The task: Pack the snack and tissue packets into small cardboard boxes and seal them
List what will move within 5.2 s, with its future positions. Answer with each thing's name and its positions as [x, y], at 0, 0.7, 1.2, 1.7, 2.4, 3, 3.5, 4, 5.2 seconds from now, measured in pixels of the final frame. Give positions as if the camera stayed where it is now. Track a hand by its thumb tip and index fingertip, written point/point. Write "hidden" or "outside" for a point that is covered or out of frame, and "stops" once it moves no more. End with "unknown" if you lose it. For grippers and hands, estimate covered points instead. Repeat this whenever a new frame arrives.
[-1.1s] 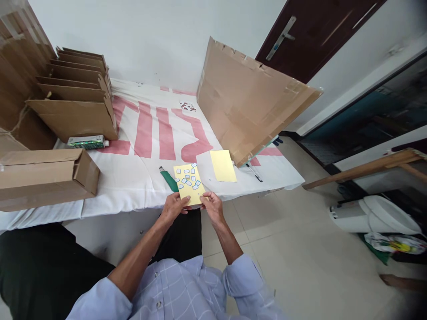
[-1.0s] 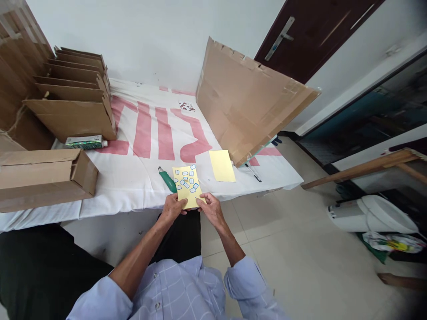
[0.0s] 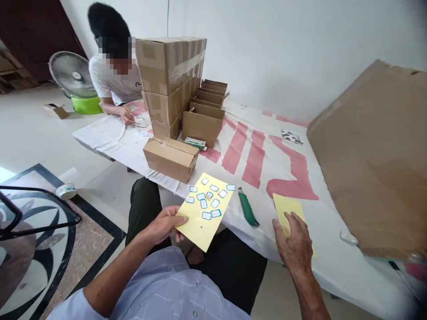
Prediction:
yellow sheet with blue-edged labels: [204, 210] [114, 171] [124, 144] [128, 143] [137, 140] [141, 140] [143, 138] stops
plain yellow sheet: [294, 222] [294, 213] stops
left hand: [191, 219]/[192, 223] [106, 184]/[106, 188] [118, 154]/[120, 154] [128, 151]/[130, 148] [142, 144]/[142, 150] [148, 150]/[149, 150] [154, 148]/[155, 147] [158, 141]/[158, 144] [151, 153]/[153, 149]
right hand: [274, 220]/[280, 212] [227, 178]/[228, 170] [182, 147]/[180, 142] [155, 131]/[155, 132] [159, 121]/[158, 126] [158, 120]/[156, 120] [159, 118]/[157, 120] [157, 120]/[155, 124] [233, 204]/[229, 194]

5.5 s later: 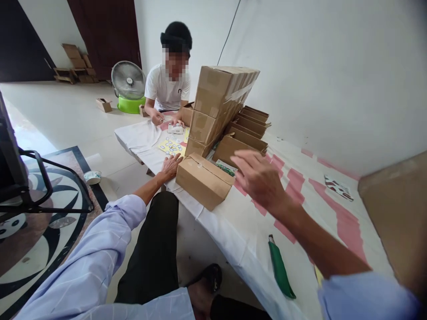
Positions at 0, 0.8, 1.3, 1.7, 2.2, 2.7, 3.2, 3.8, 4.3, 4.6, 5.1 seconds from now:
right hand: [236, 171]/[224, 160] [197, 134]/[192, 138] [194, 136]/[190, 140] [226, 168]/[218, 161] [273, 267]/[265, 261] [230, 279]/[222, 272] [203, 286]/[198, 289] [212, 278]/[205, 275] [268, 271]/[274, 265] [271, 274]/[275, 265] [272, 277]/[276, 274]

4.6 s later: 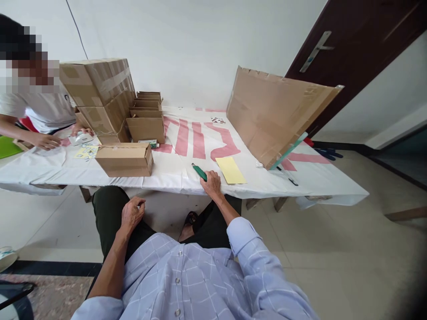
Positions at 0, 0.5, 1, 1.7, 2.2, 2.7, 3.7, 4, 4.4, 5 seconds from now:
green utility knife: [199, 172] [199, 172] [199, 172] [199, 172] [199, 172] [201, 172] [204, 173] [203, 172] [184, 142] [175, 135]
small cardboard box: [124, 160] [124, 160] [124, 160] [128, 160] [158, 162] [163, 163] stops
left hand: [142, 203]/[146, 203] [143, 203]/[146, 203] [143, 203]/[147, 203] [104, 151]/[99, 151] [142, 160]/[135, 155] [148, 158]/[147, 155] [150, 165]/[146, 164] [151, 166]/[147, 163] [153, 168]/[147, 156] [154, 169]/[150, 161]
right hand: [203, 178]/[204, 174] [204, 180]/[206, 178] [229, 176]/[229, 177] [198, 172]/[199, 168] [189, 167]/[189, 157] [183, 164]/[181, 154] [203, 171]/[203, 166] [206, 174]/[205, 172] [189, 145]/[186, 147] [178, 139]/[176, 140]

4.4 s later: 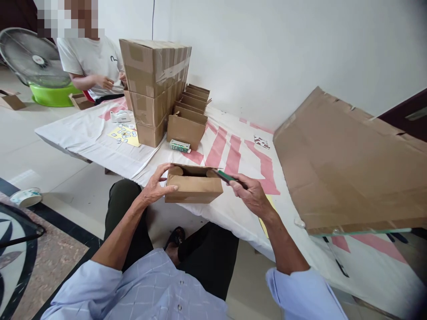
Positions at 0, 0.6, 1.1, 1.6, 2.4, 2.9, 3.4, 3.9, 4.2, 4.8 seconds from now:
green utility knife: [227, 178] [222, 169] [233, 207] stops
left hand: [177, 186]/[175, 168] [178, 188]/[177, 175] [177, 188]/[175, 182] [181, 186]/[181, 174] [178, 188]/[178, 179] [178, 188]/[176, 181] [177, 188]/[175, 175] [176, 190]/[169, 183] stops
right hand: [230, 180]/[223, 177] [221, 170]/[216, 167] [231, 190]/[230, 187] [189, 172]/[184, 170] [189, 168]/[189, 174] [212, 155]/[211, 161] [245, 172]/[243, 178] [235, 190]/[231, 196] [231, 198]/[226, 203] [304, 212]/[296, 214]

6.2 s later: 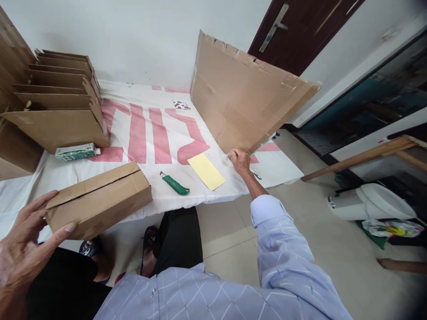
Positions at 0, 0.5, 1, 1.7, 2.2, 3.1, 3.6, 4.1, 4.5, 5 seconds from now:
small cardboard box: [99, 200] [100, 200] [100, 200] [99, 201] [97, 203] [71, 216] [58, 219] [71, 213] [77, 211] [61, 230]
red snack packet: hidden hidden hidden hidden hidden hidden [93, 206] [93, 206] [93, 206] [115, 203]
crumpled wad of clear tape: [224, 161] [224, 161] [222, 163] [223, 165] [223, 161] [211, 151] [226, 164] stops
left hand: [73, 221]/[67, 208] [74, 219]/[66, 206] [73, 220]/[64, 215] [76, 219]/[68, 210] [78, 218]/[71, 208] [82, 218]/[67, 190] [68, 218]/[62, 180] [100, 203]/[75, 173] [72, 199]/[64, 175] [83, 245]/[84, 191]
right hand: [232, 152]/[228, 153] [230, 154]/[226, 157] [221, 160]/[219, 163] [222, 165]/[219, 165] [223, 162]/[221, 160] [203, 150]/[199, 151] [132, 190]/[128, 192] [124, 218]/[126, 207] [135, 182]/[143, 180] [141, 189]/[137, 187]

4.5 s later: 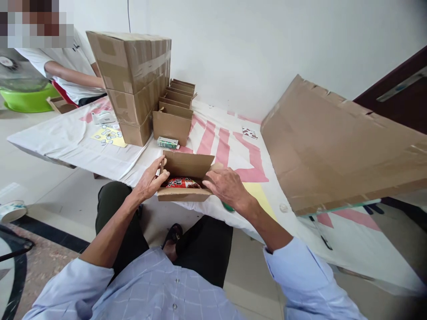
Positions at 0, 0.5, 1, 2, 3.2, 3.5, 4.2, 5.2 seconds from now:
small cardboard box: [185, 180] [189, 185] [189, 181] [193, 170] [198, 179] stops
red snack packet: [183, 183] [186, 188] [185, 183] [235, 178] [186, 211] [184, 206] [185, 211] [184, 203]
left hand: [169, 172]/[166, 156] [166, 203]/[172, 170] [173, 196]/[174, 165] [179, 174]/[176, 150] [187, 205]/[186, 187] [184, 203]/[179, 188] [177, 194]/[172, 190] [169, 189]/[164, 197]
right hand: [203, 180]/[207, 182] [199, 188]/[196, 185] [198, 185]/[197, 183] [234, 185]/[233, 180] [195, 210]/[191, 199] [187, 212]/[188, 203] [196, 212]/[195, 202] [197, 198]/[201, 198]

